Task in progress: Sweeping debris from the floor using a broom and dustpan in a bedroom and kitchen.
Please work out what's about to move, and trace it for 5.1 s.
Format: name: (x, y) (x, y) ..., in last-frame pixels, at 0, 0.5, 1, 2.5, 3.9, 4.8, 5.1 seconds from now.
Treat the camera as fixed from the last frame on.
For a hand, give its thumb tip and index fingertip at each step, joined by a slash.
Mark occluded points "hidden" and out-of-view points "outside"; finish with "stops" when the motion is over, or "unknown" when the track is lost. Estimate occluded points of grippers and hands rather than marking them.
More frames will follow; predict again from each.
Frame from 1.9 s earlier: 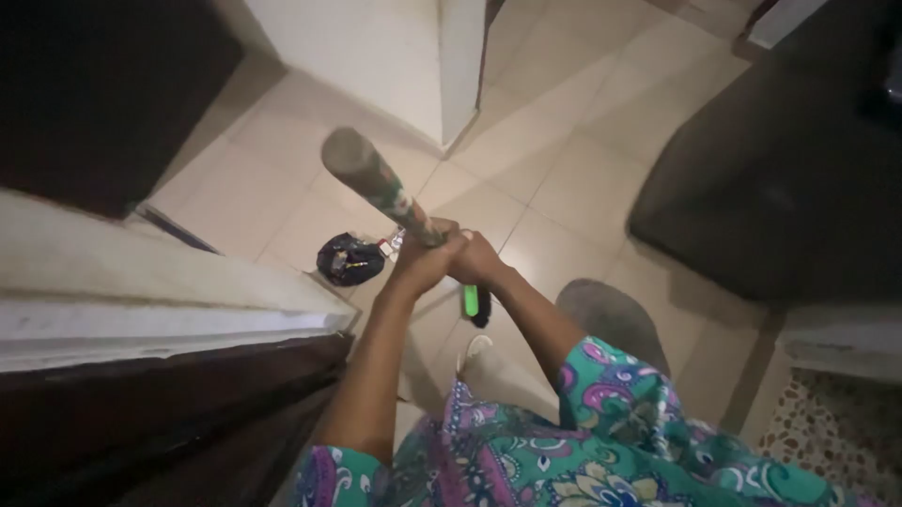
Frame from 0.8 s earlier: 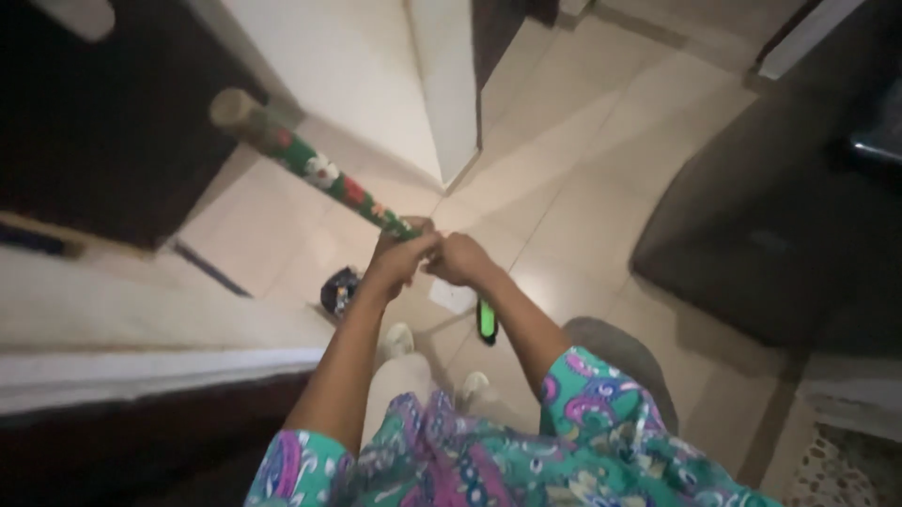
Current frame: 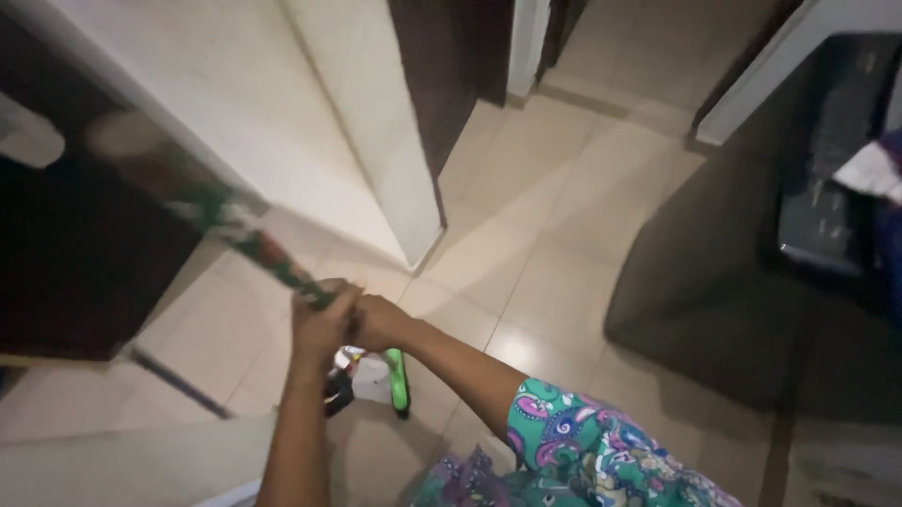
green broom with floral handle: (321, 299) (353, 295) (341, 290) (258, 394) (228, 398) (163, 341) (156, 338)
white paper scrap: (372, 379) (433, 332) hidden hidden hidden hidden hidden
left hand: (358, 288)/(347, 306) (386, 275)/(385, 278) (357, 268)/(352, 275) (255, 357)/(266, 371) (198, 362)/(204, 367) (103, 289)/(143, 303) (99, 282)/(136, 294)
right hand: (340, 339)/(344, 327) (381, 319)/(387, 307) (332, 314)/(336, 309) (339, 427)/(305, 431) (273, 433)/(220, 432) (234, 354)/(235, 349) (236, 336)/(235, 332)

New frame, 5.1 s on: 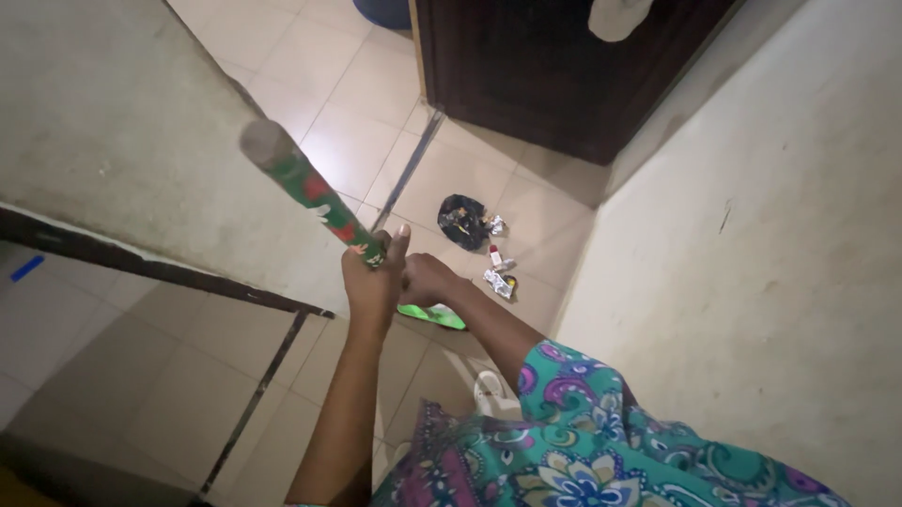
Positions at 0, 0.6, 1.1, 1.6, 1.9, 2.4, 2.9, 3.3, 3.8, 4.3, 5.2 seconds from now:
green broom with floral handle: (375, 258) (400, 222) (411, 243) (429, 196) (433, 185) (428, 231) (433, 244) (429, 183) (415, 211) (377, 150) (350, 119)
small crumpled black plastic bag: (462, 221) (462, 221) (462, 221) (462, 221) (462, 221) (462, 221) (452, 206) (393, 160) stops
white paper scrap: hidden hidden (517, 296) hidden hidden hidden hidden hidden (521, 223) hidden hidden
small white and red carton: (496, 258) (496, 258) (496, 258) hidden hidden hidden (476, 216) (445, 189) stops
left hand: (404, 229)/(395, 267) (438, 204)/(425, 222) (441, 233)/(427, 246) (467, 192)/(455, 192) (474, 183)/(461, 180) (470, 241)/(463, 243) (477, 243)/(459, 247) (479, 178)/(471, 190) (456, 204)/(452, 210) (416, 141)/(401, 159) (393, 102)/(386, 119)
right hand: (397, 301)/(406, 292) (438, 255)/(448, 269) (443, 278)/(454, 283) (441, 217)/(444, 210) (447, 221)/(449, 234) (440, 240)/(430, 234) (431, 242)/(438, 240) (459, 213)/(464, 219) (439, 229)/(446, 234) (397, 183)/(405, 194) (367, 149)/(375, 148)

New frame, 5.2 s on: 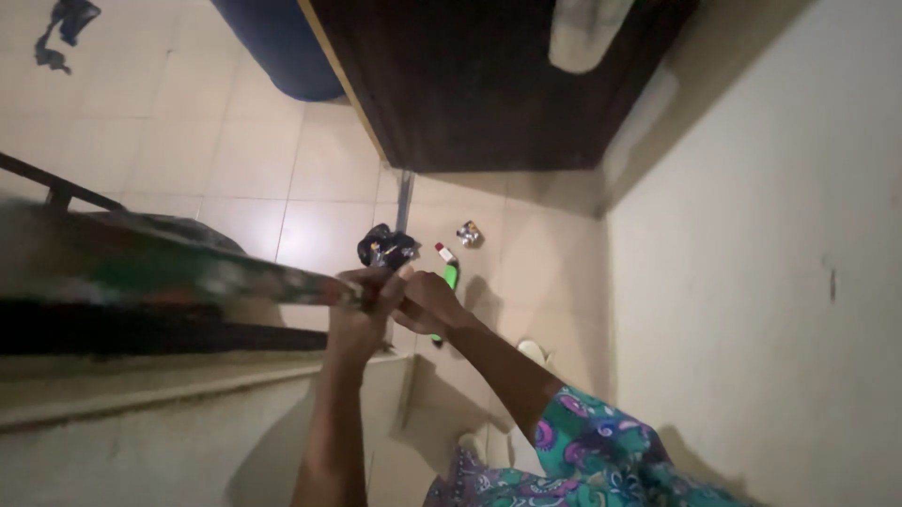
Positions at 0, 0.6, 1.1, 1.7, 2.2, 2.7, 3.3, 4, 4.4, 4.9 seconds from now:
green broom with floral handle: (359, 296) (443, 275) (408, 247) (400, 218) (395, 226) (373, 204) (408, 230) (440, 245) (422, 226) (430, 275)
small crumpled black plastic bag: (386, 248) (386, 248) (386, 248) (386, 248) (361, 236) (345, 228) stops
white paper scrap: hidden (540, 203) (521, 214) (496, 227) hidden hidden hidden (525, 240) hidden hidden
crumpled foil wrapper ball: (469, 234) (469, 234) (418, 220) (396, 204) stops
left hand: (409, 274)/(406, 292) (481, 238)/(477, 250) (440, 210)/(431, 227) (428, 202)/(423, 216) (392, 220)/(389, 200) (409, 184)/(403, 203) (440, 186)/(431, 211) (473, 208)/(466, 235) (458, 202)/(442, 222) (464, 258)/(451, 272)
right hand: (385, 309)/(391, 299) (473, 268)/(475, 262) (414, 244)/(406, 240) (428, 249)/(431, 239) (382, 250)/(383, 230) (414, 225)/(411, 224) (439, 213)/(397, 235) (451, 265)/(451, 257) (423, 246)/(421, 235) (429, 293)/(421, 283)

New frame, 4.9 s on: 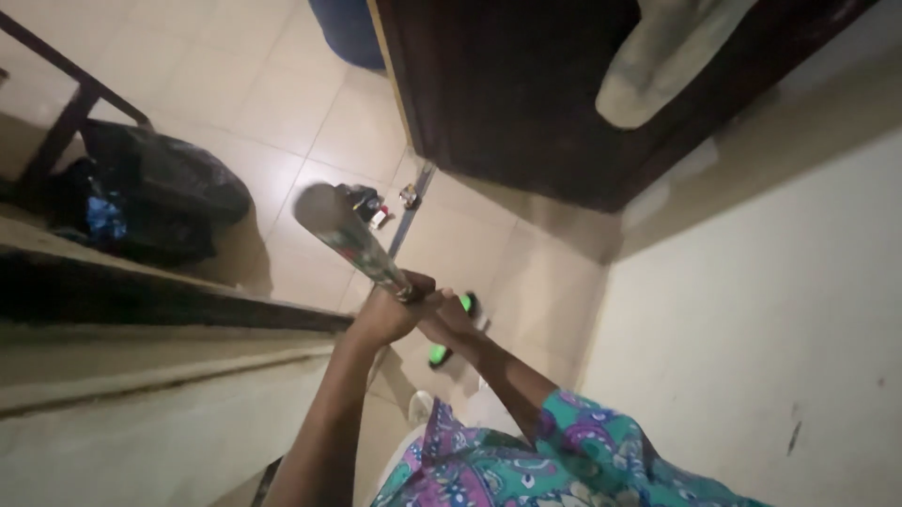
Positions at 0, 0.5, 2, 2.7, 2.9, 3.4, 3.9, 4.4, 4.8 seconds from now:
green broom with floral handle: (409, 294) (338, 305) (303, 296) (390, 293) (365, 287) (418, 321) (403, 291) (416, 329) (455, 320)
left hand: (443, 294)/(427, 303) (370, 301)/(359, 311) (326, 282)/(322, 292) (377, 340)/(365, 300) (390, 301)/(369, 320) (459, 330)/(446, 348) (438, 302)/(426, 304) (460, 338)/(453, 345) (467, 344)/(460, 336)
right hand: (406, 308)/(402, 294) (340, 309)/(356, 312) (319, 271)/(321, 268) (406, 276)/(392, 269) (387, 296)/(396, 289) (451, 349)/(444, 336) (413, 310)/(416, 298) (454, 333)/(456, 327) (428, 330)/(435, 318)

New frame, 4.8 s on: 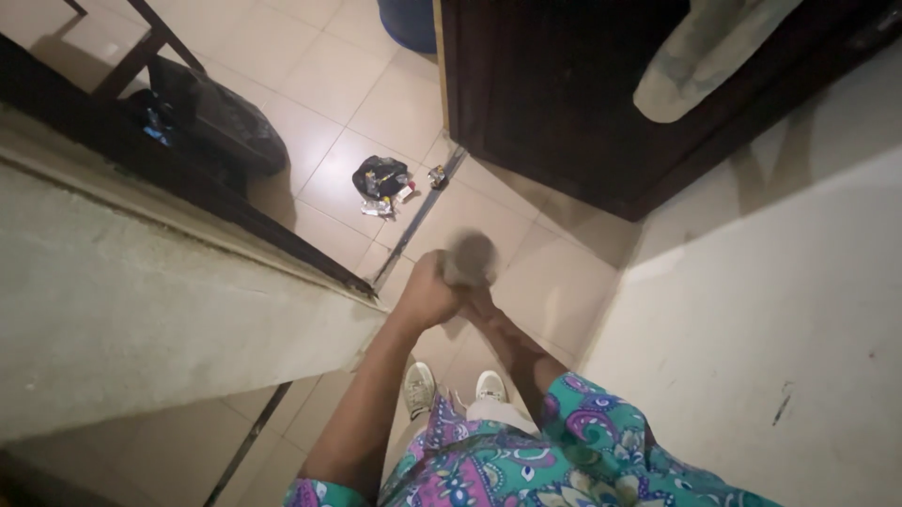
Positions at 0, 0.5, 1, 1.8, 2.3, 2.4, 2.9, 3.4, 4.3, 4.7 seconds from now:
green broom with floral handle: (465, 270) (417, 254) (443, 247) (477, 248) (492, 246) (505, 242) (519, 216) (446, 269) (385, 303) (396, 310)
left hand: (474, 283)/(469, 276) (459, 244)/(449, 266) (487, 250)/(462, 249) (512, 249)/(493, 268) (527, 246)/(512, 263) (537, 245)/(519, 260) (557, 216)/(537, 227) (460, 278)/(445, 283) (414, 326)/(395, 334) (416, 347)/(410, 356)
right hand: (437, 283)/(445, 274) (433, 269)/(441, 270) (427, 248)/(423, 237) (468, 299)/(474, 285) (480, 294)/(482, 281) (486, 290)/(486, 272) (508, 241)/(509, 220) (466, 262)/(453, 264) (461, 304)/(436, 302) (409, 300)/(423, 289)

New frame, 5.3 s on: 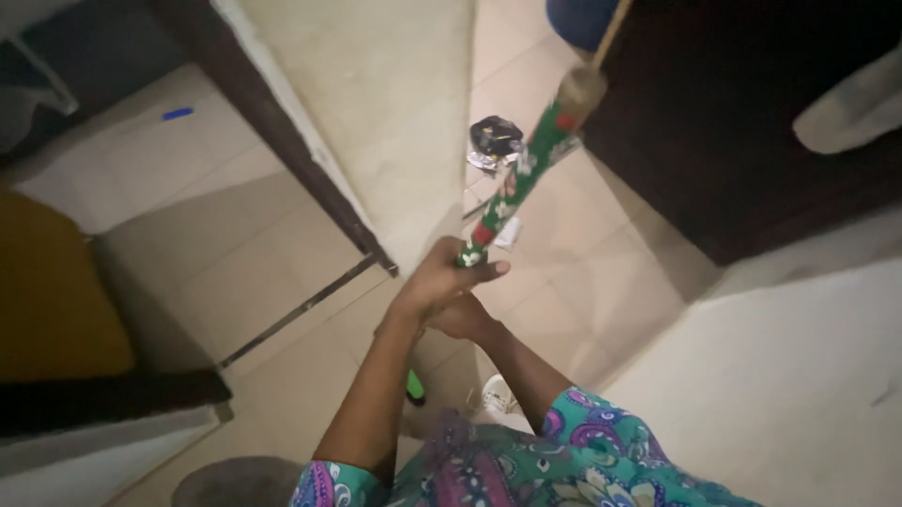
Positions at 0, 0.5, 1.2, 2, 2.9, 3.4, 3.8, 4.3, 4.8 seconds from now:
green broom with floral handle: (468, 258) (408, 302) (243, 338) (300, 333) (318, 352) (224, 339) (195, 326) (108, 267) (136, 211)
left hand: (506, 267)/(476, 278) (439, 303)/(437, 296) (238, 348)/(235, 351) (290, 340)/(297, 346) (325, 350)/(328, 357) (208, 330)/(215, 357) (169, 318)/(179, 336) (86, 232)/(97, 256) (99, 168)/(107, 191)
right hand: (449, 310)/(446, 284) (427, 284)/(408, 276) (284, 349)/(286, 331) (343, 325)/(351, 315) (340, 348)/(329, 325) (241, 372)/(239, 336) (220, 367)/(214, 349) (163, 291)/(157, 271) (181, 234)/(187, 230)

